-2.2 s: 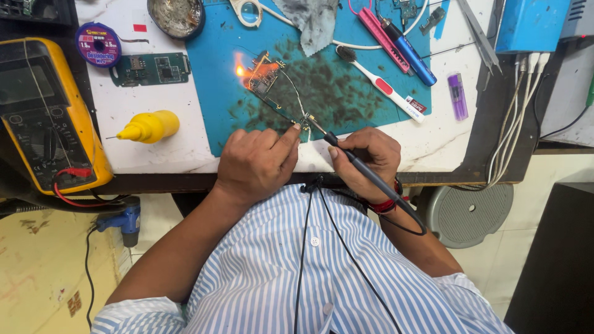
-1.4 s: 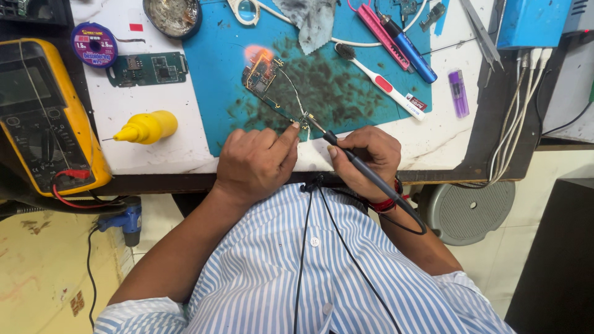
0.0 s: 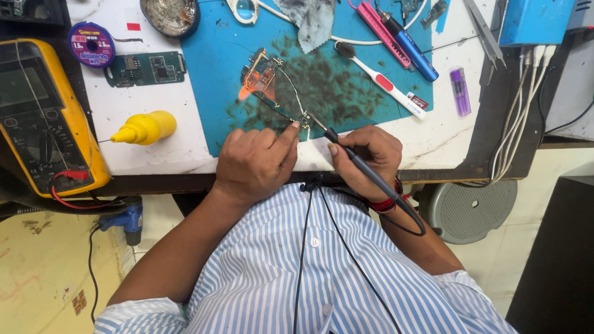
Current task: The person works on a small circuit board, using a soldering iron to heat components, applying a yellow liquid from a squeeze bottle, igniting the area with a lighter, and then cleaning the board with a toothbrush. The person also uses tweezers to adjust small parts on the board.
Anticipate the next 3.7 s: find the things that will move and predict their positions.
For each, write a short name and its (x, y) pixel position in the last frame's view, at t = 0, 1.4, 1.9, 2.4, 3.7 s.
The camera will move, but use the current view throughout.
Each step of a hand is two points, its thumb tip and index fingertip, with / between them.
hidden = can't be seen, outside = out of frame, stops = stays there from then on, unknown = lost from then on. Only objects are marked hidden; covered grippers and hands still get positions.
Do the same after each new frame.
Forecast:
black soldering iron: (356, 161) (356, 161) (357, 160) (362, 153) (335, 129)
left hand: (295, 142)/(296, 125) (295, 142)/(297, 125) (295, 142)/(297, 125) (296, 142)/(298, 124) (287, 137)/(286, 118)
right hand: (334, 147)/(343, 142) (334, 148)/(343, 142) (335, 146)/(343, 142) (338, 137)/(347, 130) (303, 116)/(311, 106)

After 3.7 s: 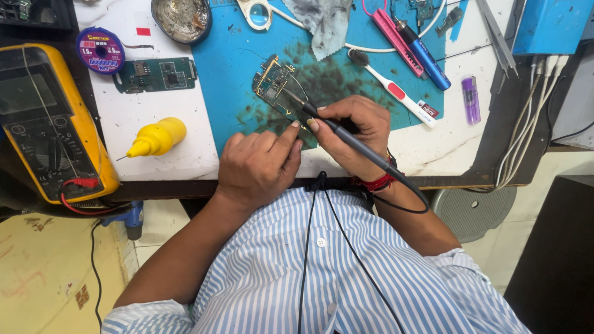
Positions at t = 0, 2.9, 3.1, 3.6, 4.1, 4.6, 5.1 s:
L-shaped circuit board with wire: (274, 83) (274, 83) (274, 83) (274, 83) (262, 77) (264, 82) (266, 82)
white and red toothbrush: (393, 88) (393, 88) (392, 82) (338, 94) (303, 74) (312, 89) (310, 81)
left hand: (298, 144)/(297, 125) (254, 208)/(236, 198) (268, 153)/(254, 130) (306, 145)/(297, 114) (309, 144)/(298, 108) (310, 145)/(299, 107) (311, 149)/(302, 112)
right hand: (314, 123)/(323, 113) (225, 25)/(230, 12) (378, 66)/(389, 57) (346, 105)/(339, 85) (314, 91)/(302, 72) (312, 92)/(303, 77) (316, 87)/(310, 71)

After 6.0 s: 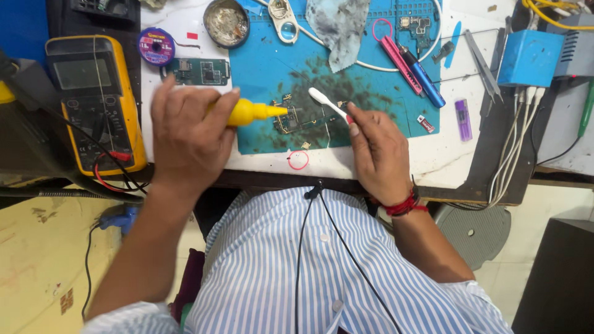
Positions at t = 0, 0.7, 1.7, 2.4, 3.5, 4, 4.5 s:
L-shaped circuit board with wire: (290, 116) (290, 116) (298, 109) (298, 109) (321, 134) (310, 130) (309, 123)
white and red toothbrush: (347, 118) (337, 141) (323, 139) (314, 120) (360, 156) (351, 155) (328, 128)
yellow squeeze bottle: (237, 112) (249, 89) (197, 100) (204, 95) (195, 110) stops
left hand: (234, 114)/(231, 90) (244, 77)/(243, 75) (220, 98)/(190, 82) (217, 108)/(177, 81) (221, 136)/(175, 122) (315, 150)/(298, 104) (312, 146)/(295, 102)
right hand: (353, 127)/(350, 106) (339, 154)/(333, 136) (325, 154)/(313, 125) (326, 156)/(313, 120) (365, 172)/(358, 150) (353, 172)/(346, 146) (341, 165)/(329, 133)

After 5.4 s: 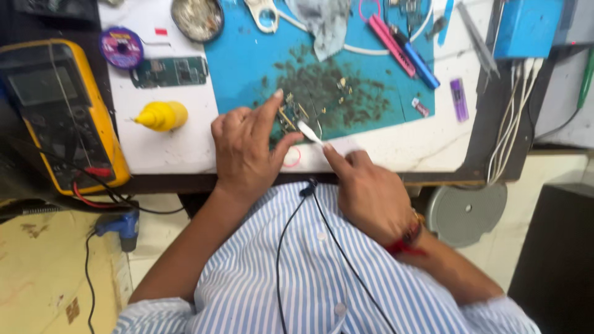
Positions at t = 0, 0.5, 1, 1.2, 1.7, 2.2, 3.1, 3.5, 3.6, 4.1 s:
white and red toothbrush: (332, 153) (323, 132) (325, 141) (324, 148) (264, 31) (306, 79) (357, 137) (329, 128) (321, 113) (343, 138)
left hand: (301, 140)/(281, 95) (306, 146)/(284, 104) (301, 141)/(279, 97) (301, 141)/(276, 96) (303, 140)/(277, 96) (301, 142)/(283, 94) (304, 134)/(293, 106) stops
right hand: (341, 173)/(324, 140) (337, 166)/(321, 131) (340, 173)/(323, 140) (337, 168)/(317, 136) (261, 51)/(258, 25) (283, 3)/outside (353, 146)/(345, 128) (335, 145)/(318, 115) (337, 145)/(321, 115) (342, 147)/(326, 121)

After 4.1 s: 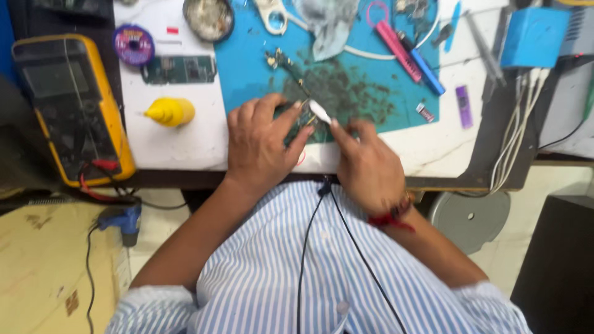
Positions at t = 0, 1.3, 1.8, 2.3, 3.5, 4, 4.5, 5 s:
L-shaped circuit board with wire: (305, 113) (311, 100) (311, 100) (311, 100) (300, 103) (305, 100) (303, 96) (296, 94)
white and red toothbrush: (343, 133) (377, 108) (377, 109) (342, 119) (328, 102) (337, 116) (339, 123) (316, 90)
yellow squeeze bottle: (170, 111) (277, 75) (277, 78) (155, 107) (135, 102) stops
left hand: (306, 130)/(296, 103) (275, 73)/(278, 52) (264, 73)/(273, 59) (180, 103)/(144, 86) (303, 124)/(290, 96) stops
right hand: (343, 142)/(327, 116) (369, 110)/(376, 91) (368, 112)/(375, 93) (343, 133)/(327, 104) (335, 128)/(318, 96) (336, 128)/(320, 99) (341, 139)/(324, 108) (327, 117)/(314, 84)

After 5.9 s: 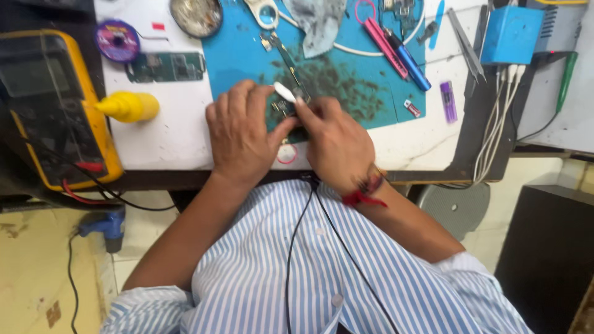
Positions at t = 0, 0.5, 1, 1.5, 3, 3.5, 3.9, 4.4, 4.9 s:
L-shaped circuit board with wire: (287, 105) (298, 102) (284, 100) (295, 105) (295, 99) (294, 98) (299, 98) (296, 97) (294, 98)
white and red toothbrush: (312, 113) (321, 127) (302, 104) (338, 114) (323, 119) (333, 100) (332, 127) (383, 97) (389, 94)
purple lighter: (448, 101) (448, 101) (448, 101) (448, 101) (448, 101) (448, 101) (448, 101) (448, 101) (468, 93)
left hand: (299, 125)/(274, 92) (293, 124)/(262, 87) (291, 126)/(257, 81) (296, 128)/(280, 101) (301, 128)/(276, 94) (300, 126)/(274, 91) (302, 128)/(277, 95) (304, 124)/(287, 91) (293, 124)/(280, 83)
right hand: (319, 133)/(303, 106) (322, 140)/(301, 115) (301, 120)/(284, 95) (332, 126)/(317, 108) (328, 128)/(308, 110) (330, 113)/(313, 93) (333, 133)/(314, 117) (376, 104)/(371, 91) (458, 82)/(467, 68)

